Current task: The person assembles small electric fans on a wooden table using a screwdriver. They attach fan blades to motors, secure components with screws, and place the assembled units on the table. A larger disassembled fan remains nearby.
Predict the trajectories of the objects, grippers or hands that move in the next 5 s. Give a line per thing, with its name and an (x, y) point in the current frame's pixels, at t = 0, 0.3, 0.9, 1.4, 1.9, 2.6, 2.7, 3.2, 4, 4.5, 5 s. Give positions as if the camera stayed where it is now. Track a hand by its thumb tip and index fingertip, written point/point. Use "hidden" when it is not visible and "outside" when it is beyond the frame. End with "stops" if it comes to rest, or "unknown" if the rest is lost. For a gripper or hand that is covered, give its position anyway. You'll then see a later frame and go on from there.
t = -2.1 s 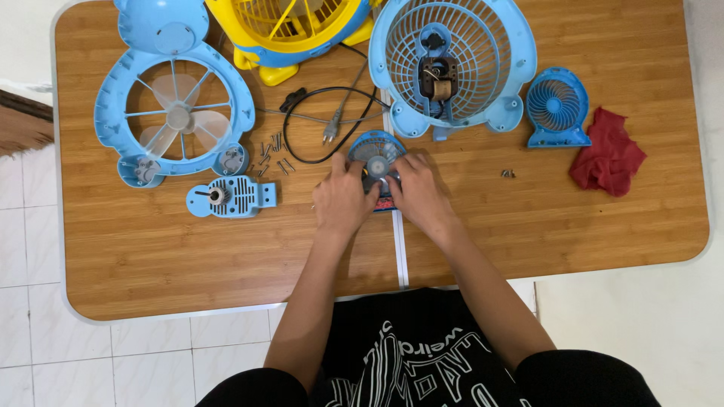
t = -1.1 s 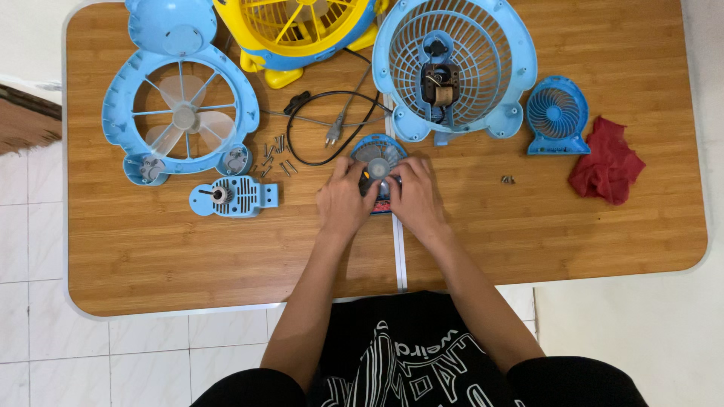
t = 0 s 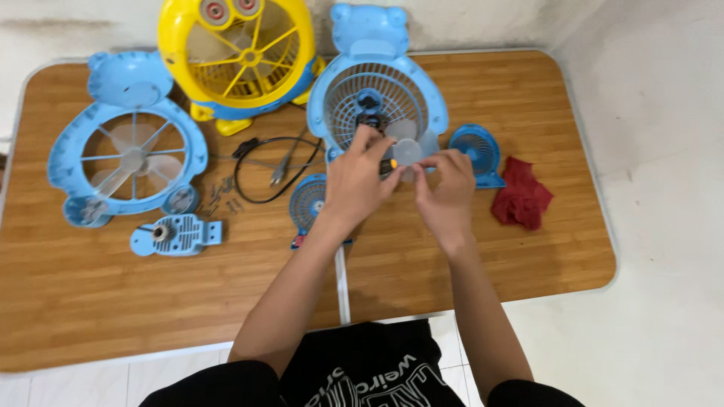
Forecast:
small translucent fan blade: (406, 151) (477, 151) (478, 170) (481, 167) (487, 158) stops
small blue fan grille with motor and red base: (312, 208) (312, 208) (312, 208) (312, 208) (312, 208) (327, 206) (328, 206) (311, 190) (459, 149) (511, 195) (508, 211)
black and orange screwdriver: (387, 166) (470, 172) (484, 202) (490, 193) (424, 168) (299, 234) (299, 235) (283, 233) (454, 191) (502, 234) (506, 246)
left hand: (403, 170)/(394, 139) (474, 175)/(474, 146) (481, 210)/(487, 176) (491, 202)/(499, 175) (431, 182)/(439, 151) (303, 256)/(300, 229) (299, 250)/(299, 230) (289, 248)/(282, 228) (453, 203)/(459, 182) (495, 231)/(513, 216) (498, 242)/(516, 230)
right hand: (414, 167)/(424, 166) (496, 163)/(502, 164) (503, 177)/(506, 178) (505, 177)/(513, 171) (435, 181)/(438, 172) (327, 249)/(316, 229) (327, 249)/(317, 227) (314, 241)/(305, 222) (472, 205)/(466, 183) (528, 236)/(524, 217) (536, 253)/(529, 233)

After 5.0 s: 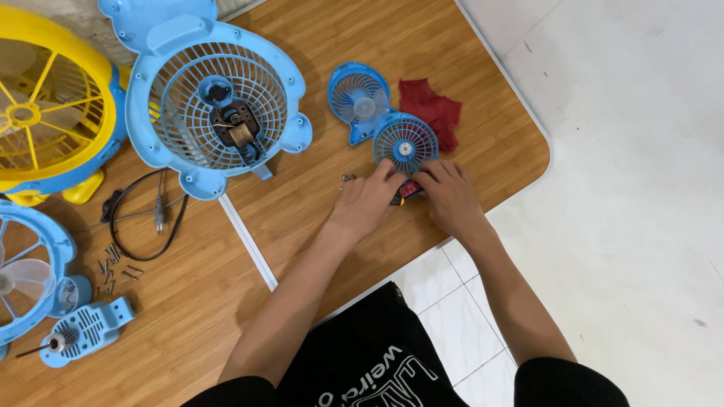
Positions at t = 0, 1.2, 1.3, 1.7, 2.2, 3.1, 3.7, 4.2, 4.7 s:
small blue fan grille with motor and red base: (406, 151) (423, 142) stops
black and orange screwdriver: (397, 200) (366, 171) (334, 168) (212, 184) (211, 198) (189, 247) (154, 207) (145, 244) (143, 251)
large blue bear-shaped fan housing with motor: (217, 104) (217, 104) (217, 104) (217, 104) (217, 104) (226, 155) (237, 160) (226, 188) (218, 198)
left hand: (389, 200)/(400, 180) (366, 173)/(369, 145) (335, 173)/(334, 143) (227, 192)/(208, 161) (227, 206)/(210, 184) (216, 244)/(191, 224) (169, 207)/(117, 176) (161, 240)/(112, 220) (159, 246)/(114, 228)
right hand: (430, 193)/(415, 176) (395, 161)/(378, 140) (356, 160)/(340, 136) (252, 185)/(231, 155) (262, 178)/(241, 172) (239, 240)/(232, 223) (293, 155)/(276, 113) (288, 177)/(267, 135) (282, 178)/(261, 139)

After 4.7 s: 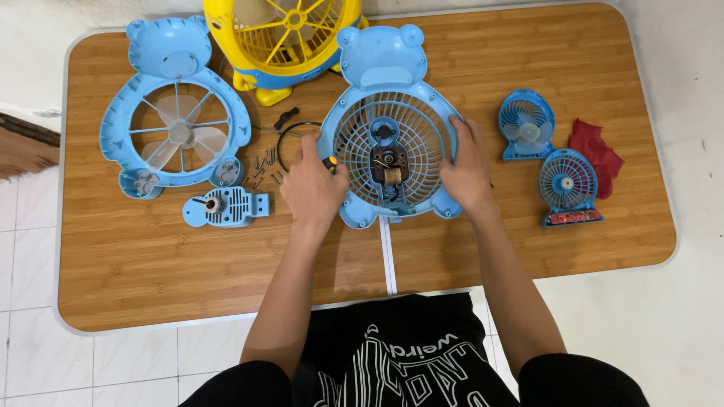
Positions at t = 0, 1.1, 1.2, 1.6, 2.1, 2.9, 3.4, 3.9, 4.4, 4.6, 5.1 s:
black and orange screwdriver: (329, 163) (313, 185) (319, 184) (325, 186) (327, 187) (315, 204) (307, 215) stops
large blue bear-shaped fan housing with motor: (389, 149) (410, 148) stops
metal rotor with shaft and white ring: (212, 205) (212, 205) (212, 205) (212, 205) (212, 205) (212, 205) (216, 204) (221, 204) (226, 208) (214, 202) (292, 147)
left hand: (339, 165)/(316, 134) (304, 194)/(298, 181) (310, 195)/(304, 181) (315, 195)/(310, 181) (317, 201)/(309, 182) (297, 184)/(285, 154) (250, 185)/(237, 161) (226, 202)/(175, 181) (228, 212)/(212, 197) (217, 206)/(192, 189) (296, 156)/(269, 124)
right hand: (449, 157)/(454, 117) (317, 180)/(304, 159) (322, 179)/(305, 160) (325, 178)/(309, 163) (317, 178)/(310, 161) (303, 171)/(290, 150) (256, 175)/(234, 154) (243, 202)/(219, 180) (243, 204)/(221, 186) (236, 195)/(212, 181) (296, 153)/(284, 131)

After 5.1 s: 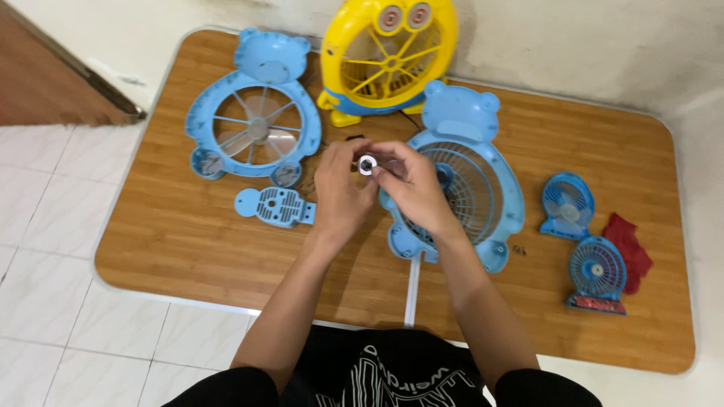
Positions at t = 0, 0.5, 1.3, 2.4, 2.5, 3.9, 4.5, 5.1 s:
metal rotor with shaft and white ring: (366, 165) (467, 180) (459, 199) (467, 198) (465, 199) (459, 204) (453, 199) (452, 201)
left hand: (375, 173)/(367, 141) (470, 192)/(475, 167) (460, 206)/(464, 194) (449, 193)/(462, 178) (449, 194)/(461, 180) (457, 208)/(457, 201) (446, 193)/(456, 189) (453, 200)/(456, 196)
right hand: (373, 170)/(369, 150) (471, 182)/(472, 167) (464, 198)/(466, 185) (477, 199)/(476, 193) (476, 199)/(475, 194) (468, 205)/(467, 200) (463, 196)/(456, 185) (448, 207)/(443, 191)

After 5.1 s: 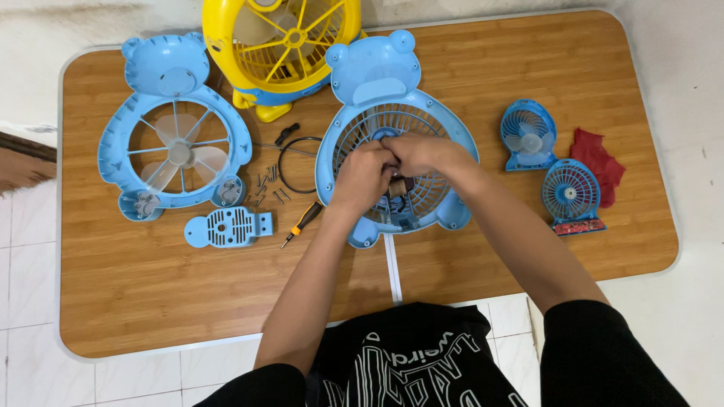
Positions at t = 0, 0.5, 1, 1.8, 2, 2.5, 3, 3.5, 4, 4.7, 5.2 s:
metal rotor with shaft and white ring: (393, 170) (396, 171) (398, 173) (383, 157) (384, 156) stops
left hand: (392, 169)/(394, 164) (394, 170)/(396, 166) (394, 172)/(397, 168) (380, 157)/(382, 153) (381, 157)/(381, 154) (380, 157)/(382, 154) (377, 158)/(379, 153) (376, 155)/(379, 147) stops
right hand: (397, 173)/(388, 157) (399, 173)/(391, 162) (401, 173)/(391, 164) (398, 170)/(391, 158) (400, 168)/(393, 159) (399, 169)/(394, 162) (398, 170)/(395, 169) (384, 177)/(383, 168) (411, 179)/(386, 170) (400, 177)/(391, 173) (400, 170)/(393, 170)

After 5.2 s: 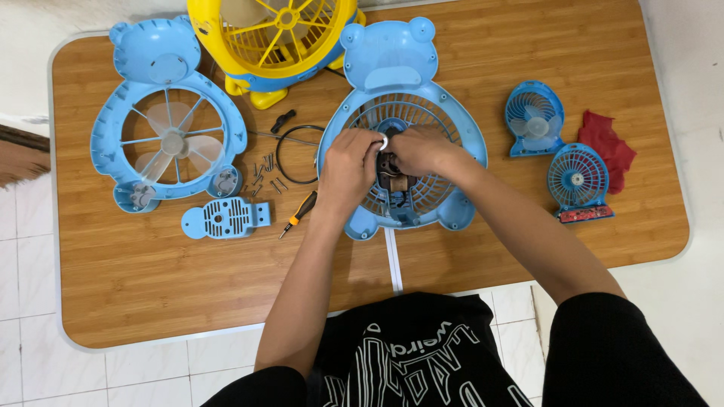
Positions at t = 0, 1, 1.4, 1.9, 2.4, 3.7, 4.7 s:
metal rotor with shaft and white ring: (382, 141) (381, 142) (384, 142) (395, 155) (405, 167) (399, 166) (398, 164)
left hand: (377, 144)/(378, 138) (377, 144)/(378, 138) (380, 143)/(381, 140) (392, 154)/(395, 150) (399, 174)/(401, 174) (395, 175)/(395, 169) (386, 145)/(390, 135)
right hand: (401, 160)/(394, 160) (401, 165)/(391, 156) (415, 162)/(394, 153) (415, 162)/(396, 152) (414, 162)/(402, 160) (405, 175)/(401, 162) (403, 162)/(399, 161)

